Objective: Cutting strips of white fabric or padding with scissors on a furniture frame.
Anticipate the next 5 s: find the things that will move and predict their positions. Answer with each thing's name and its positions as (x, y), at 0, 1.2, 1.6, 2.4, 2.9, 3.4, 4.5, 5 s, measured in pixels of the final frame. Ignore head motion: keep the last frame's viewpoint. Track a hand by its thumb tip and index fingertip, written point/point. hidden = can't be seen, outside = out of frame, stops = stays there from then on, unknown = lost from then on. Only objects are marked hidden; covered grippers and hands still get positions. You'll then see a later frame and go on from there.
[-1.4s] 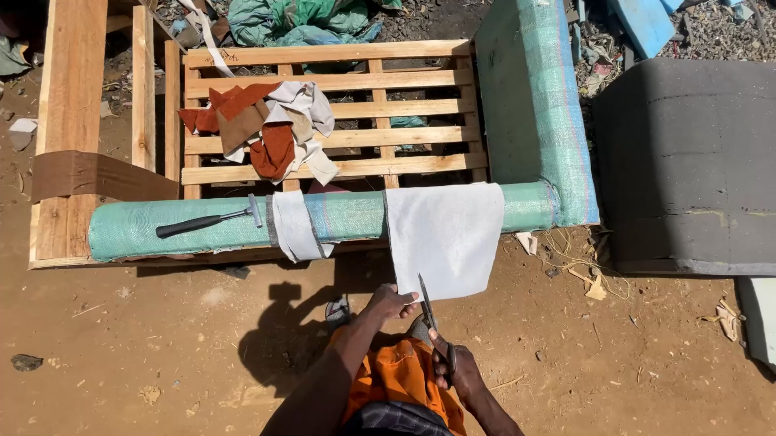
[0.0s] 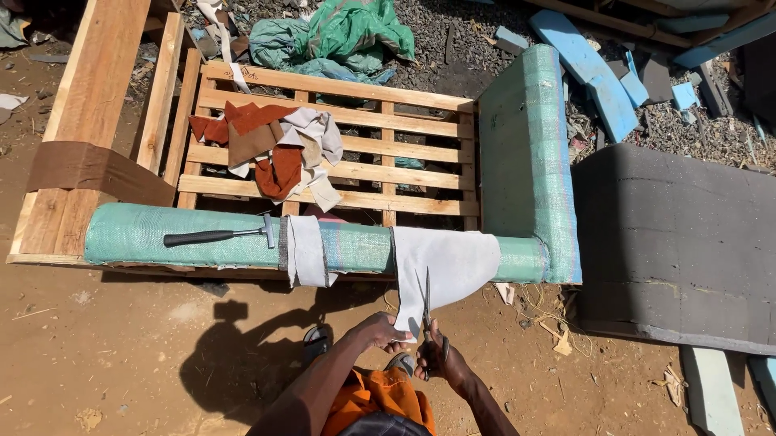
black-handled scissors: (428, 322) (422, 298) (423, 287) (428, 293) (422, 277) (416, 266) (417, 275) (407, 257)
white fabric sheet: (441, 266) (444, 254) (452, 253) (453, 242) (443, 238) (441, 237) (432, 238) (432, 235)
left hand: (414, 337)/(408, 334) (385, 347)/(373, 324) (381, 360)/(365, 344) (403, 259)/(377, 263) (406, 264)/(383, 265) (406, 270)/(383, 264) (391, 241)/(376, 243) (385, 238)/(370, 239)
right hand: (432, 320)/(418, 357) (411, 296)/(423, 326) (420, 285)/(414, 318) (426, 291)/(433, 319) (416, 277)/(428, 304) (413, 265)/(429, 290) (425, 259)/(420, 299) (407, 250)/(410, 277)

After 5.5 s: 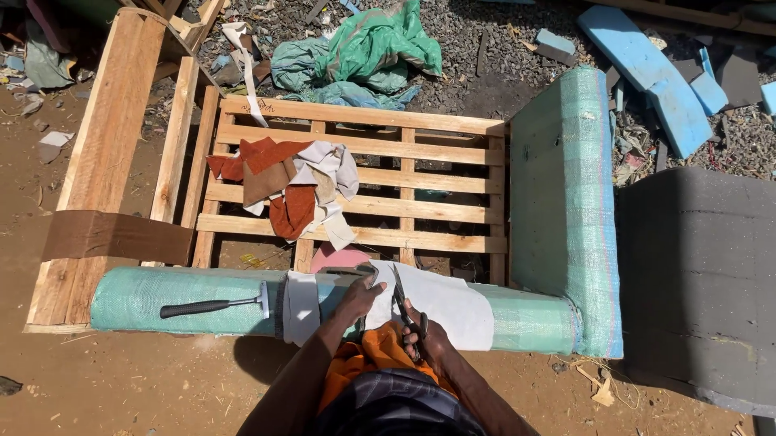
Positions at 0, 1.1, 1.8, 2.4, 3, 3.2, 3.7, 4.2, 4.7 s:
black-handled scissors: (405, 310) (399, 306) (394, 288) (386, 279) (378, 262) (391, 249) (479, 378) outside outside
white fabric sheet: (439, 305) (436, 309) (438, 307) (439, 302) (446, 314) (446, 314) (446, 314) (446, 314) (436, 349)
white fabric strip: hidden hidden hidden (358, 296) (349, 310) (344, 312) (342, 296) (341, 312) (341, 312)
left hand: (386, 284)/(372, 273) (378, 263)/(365, 260) (374, 265)/(360, 260) (361, 274)/(347, 270) (350, 304)/(338, 300) (349, 299)/(336, 297) (384, 298)/(375, 312) (411, 366)/(390, 362) (429, 405)/(398, 390)
right hand: (405, 299)/(407, 332) (411, 296)/(399, 344) (404, 281)/(388, 311) (390, 276)/(385, 311) (378, 260)/(385, 288) (393, 251)/(394, 280) (479, 381)/(472, 418) outside outside

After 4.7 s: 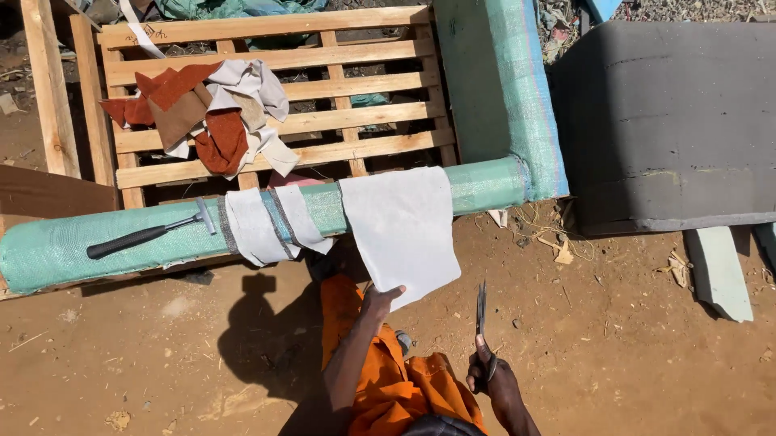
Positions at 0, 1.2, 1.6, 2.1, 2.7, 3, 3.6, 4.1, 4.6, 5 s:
black-handled scissors: (481, 337) (542, 142) (497, 281) (447, 298) (434, 294) (432, 277) (425, 268) (424, 263) (420, 249) (412, 238)
white fabric sheet: (403, 234) (424, 167) (424, 219) (425, 220) (424, 220) (424, 219) (418, 211) (421, 212) (422, 209) (418, 206)
left hand: (408, 287)/(379, 289) (388, 195)/(376, 196) (407, 253)/(402, 260) (404, 263)/(409, 274) (416, 266)/(405, 270) (413, 265)/(386, 264) (404, 275)/(385, 271) (404, 275)/(400, 280) (400, 283)/(398, 290) (396, 290)/(392, 296)
right hand: (478, 336)/(474, 370) (486, 160)/(504, 167) (495, 295)/(501, 326) (451, 298)/(458, 333) (437, 291)/(435, 324) (427, 276)/(442, 308) (417, 271)/(435, 302) (413, 266)/(429, 292) (413, 251)/(425, 280) (408, 237)/(421, 267)

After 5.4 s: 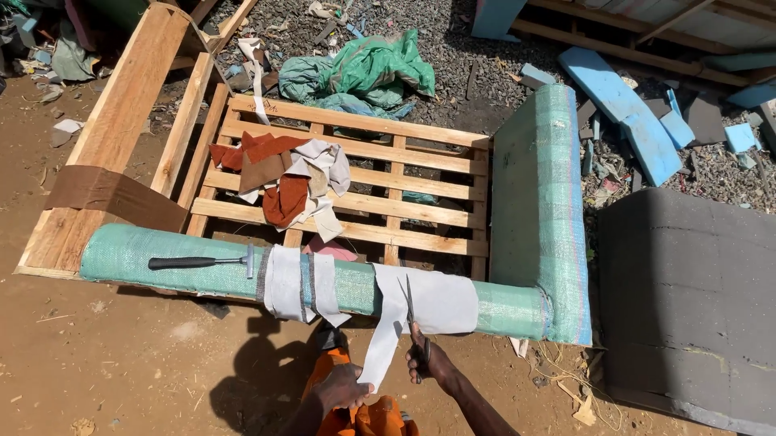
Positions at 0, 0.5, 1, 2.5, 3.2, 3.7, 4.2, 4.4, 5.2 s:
black-handled scissors: (413, 322) (406, 320) (404, 326) hidden hidden (394, 303) (397, 294) (394, 289) (391, 284)
white fabric sheet: (430, 300) (427, 301) hidden (414, 305) (414, 301) (414, 298) (418, 292) stops
right hand: (410, 321)/(407, 360) (404, 322)/(404, 360) (409, 312)/(410, 333) unknown

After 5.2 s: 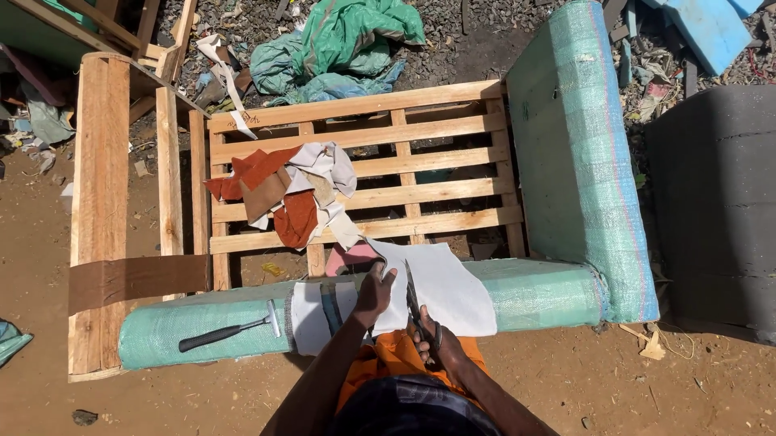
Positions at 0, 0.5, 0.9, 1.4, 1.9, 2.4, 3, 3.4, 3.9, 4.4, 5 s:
black-handled scissors: (415, 306) (407, 290) (400, 282) (392, 263) (381, 257) (366, 255) (403, 254) (457, 286) (490, 382) (532, 404) (548, 350)
white fabric sheet: (446, 288) (452, 303) (448, 290) (449, 295) (443, 290) (429, 294) (435, 304) (435, 304) (435, 304) (447, 321) (472, 367)
white fabric strip: hidden (379, 275) (374, 257) (357, 262) (338, 281) (319, 308) (338, 310) (353, 317) (352, 325) stops
left hand: (396, 269)/(384, 261) (382, 264)/(373, 256) (369, 259)/(366, 253) (352, 261)/(350, 264) (334, 281)/(337, 285) (299, 327)/(305, 320) (316, 303)/(319, 294) (334, 316)/(329, 309) (431, 375)/(406, 343) (463, 382)/(436, 367) (429, 387)/(426, 359)
right hand: (423, 304)/(416, 341) (415, 287)/(402, 326) (412, 270)/(395, 310) (401, 262)/(386, 304) (393, 253)/(377, 295) (373, 248)/(375, 285) (403, 252)/(413, 281) (463, 290)/(462, 319) (490, 379)/(485, 410) (521, 410)/outside (505, 343)/(510, 348)

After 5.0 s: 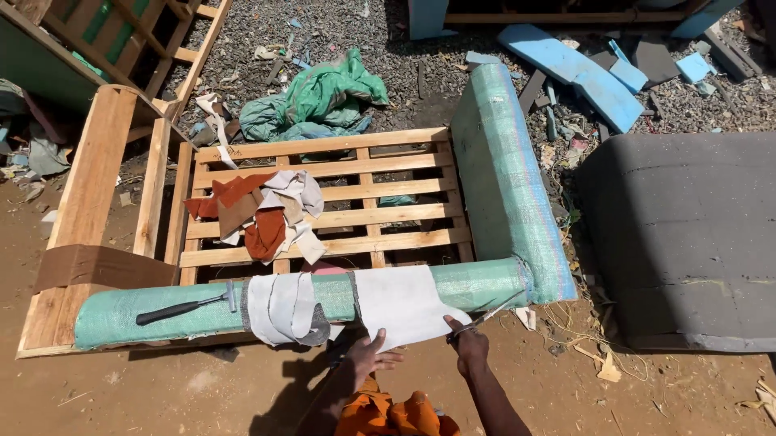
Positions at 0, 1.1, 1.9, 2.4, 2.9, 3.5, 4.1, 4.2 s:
black-handled scissors: (483, 319) (466, 403) (442, 354) (435, 347) (427, 340) (437, 341) (432, 331) (427, 330)
white fabric sheet: (404, 305) (433, 304) (433, 301) (418, 309) (424, 310) (427, 298) (424, 291) (420, 287)
left hand: (372, 343)/(374, 331) (423, 345)/(409, 346) (431, 343)/(430, 353) (420, 327)/(416, 336) (427, 349)/(425, 356) (419, 361)/(415, 367) (411, 376)/(400, 366) (408, 381)/(397, 362)
right hand: (444, 314)/(451, 323) (475, 401)/outside (442, 353)/(448, 391) unknown

